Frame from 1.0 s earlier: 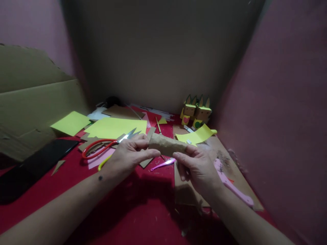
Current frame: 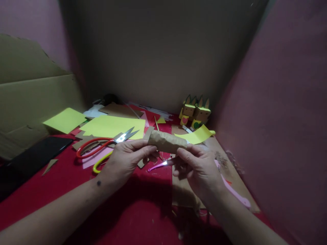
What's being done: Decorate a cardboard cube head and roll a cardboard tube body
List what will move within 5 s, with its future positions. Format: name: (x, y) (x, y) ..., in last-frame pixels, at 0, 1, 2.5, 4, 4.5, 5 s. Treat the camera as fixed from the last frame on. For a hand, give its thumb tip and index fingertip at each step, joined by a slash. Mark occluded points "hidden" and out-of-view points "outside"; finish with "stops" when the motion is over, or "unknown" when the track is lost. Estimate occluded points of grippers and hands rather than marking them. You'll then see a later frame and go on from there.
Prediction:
left hand: (159, 148)/(161, 154) (167, 159)/(167, 160) (166, 154)/(166, 156) (162, 146)/(167, 144) (160, 147)/(166, 146) (160, 147)/(162, 149)
right hand: (175, 149)/(174, 147) (169, 155)/(173, 156) (173, 152)/(180, 164) (170, 153)/(170, 148) (173, 149)/(167, 146) (174, 150)/(168, 146)

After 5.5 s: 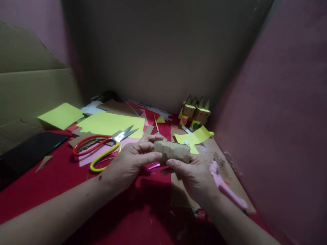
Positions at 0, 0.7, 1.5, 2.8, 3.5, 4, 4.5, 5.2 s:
rolled brown cardboard tube: (172, 152) (170, 152) (170, 148) (170, 150) (261, 156) (244, 171) (219, 172) (292, 181)
pink hot glue gun: (224, 185) (224, 185) (224, 185) (224, 185) (224, 185) (224, 185) (227, 187) (230, 189)
left hand: (164, 155)/(166, 153) (166, 162)/(172, 152) (160, 148)/(158, 159) (151, 136)/(154, 148) (203, 188)/(195, 193) (235, 177)/(232, 165) (209, 163)/(211, 171) (220, 184)/(215, 164)
right hand: (165, 162)/(163, 152) (163, 162)/(166, 158) (168, 157)/(165, 147) (182, 144)/(173, 145) (283, 156)/(273, 153) (258, 172)/(244, 164) (231, 171)/(215, 164) (309, 191)/(292, 184)

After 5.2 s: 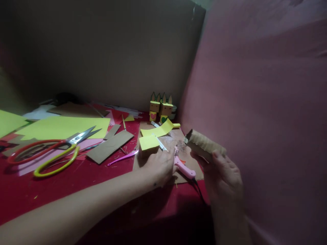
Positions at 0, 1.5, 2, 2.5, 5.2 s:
rolled brown cardboard tube: (205, 146) (174, 131) (158, 129) (158, 131) (174, 128)
pink hot glue gun: (182, 167) hidden hidden (109, 135) hidden
right hand: (211, 150)/(207, 149) (182, 130)/(179, 130) (167, 127)/(165, 128) (167, 129)/(164, 129) (186, 124)/(184, 127)

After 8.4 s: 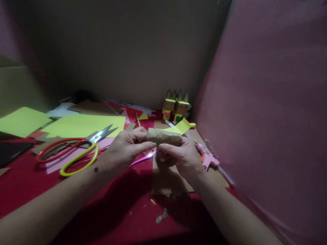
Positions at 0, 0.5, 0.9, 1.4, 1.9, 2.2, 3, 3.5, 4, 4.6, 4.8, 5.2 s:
rolled brown cardboard tube: (164, 137) (175, 132) (172, 128) (158, 130) (161, 135) (164, 137) (155, 145) (156, 144) (155, 142) (156, 141) (155, 141) (154, 138)
left hand: (162, 145)/(163, 146) (152, 135)/(154, 130) (149, 127)/(144, 138) (136, 126)/(136, 133) (138, 134)/(135, 143) (137, 134)/(127, 141) (135, 127)/(133, 138) unknown
right hand: (159, 144)/(160, 144) (173, 138)/(174, 134) (177, 133)/(177, 129) (164, 134)/(164, 133) (171, 142)/(160, 142) (173, 145)/(162, 149) (165, 153)/(160, 151) (167, 151)/(157, 149) (165, 149)/(157, 143) (160, 145)/(155, 142) (158, 145)/(156, 143) (155, 149)/(153, 145)

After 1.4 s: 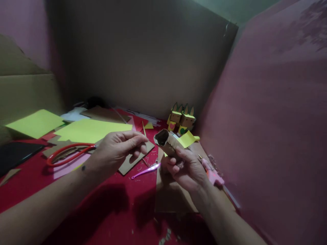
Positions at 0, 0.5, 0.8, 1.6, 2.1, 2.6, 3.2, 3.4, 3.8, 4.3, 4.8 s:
rolled brown cardboard tube: (168, 144) (172, 149) (175, 152) (166, 159) (166, 158) (165, 156) (166, 155) (165, 154) (164, 152) (159, 153) (163, 154)
left hand: (148, 139)/(147, 144) (151, 147)/(147, 155) (149, 147)/(138, 153) (148, 140)/(143, 150) unknown
right hand: (175, 149)/(173, 147) (182, 157)/(170, 156) (184, 161)/(172, 163) (176, 168)/(169, 165) (178, 167)/(166, 163) (175, 164)/(167, 157) (171, 160)/(164, 155) (168, 159)/(165, 156) (166, 163)/(162, 158) (162, 162)/(160, 163) (164, 163)/(163, 165)

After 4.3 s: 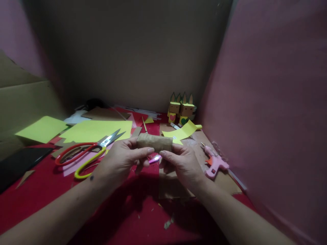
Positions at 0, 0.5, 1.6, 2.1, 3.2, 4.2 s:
rolled brown cardboard tube: (155, 144) (159, 144) (153, 148) (156, 150) (164, 153) (201, 130)
left hand: (157, 150)/(156, 145) (158, 154)/(158, 152) (155, 151)/(154, 151) (157, 156)/(155, 158) (161, 164)/(163, 173) (182, 155)/(179, 137)
right hand: (158, 151)/(158, 153) (160, 152)/(160, 154) (161, 155)/(162, 138) (157, 154)/(160, 140) (154, 160)/(159, 144) (190, 124)/(193, 125)

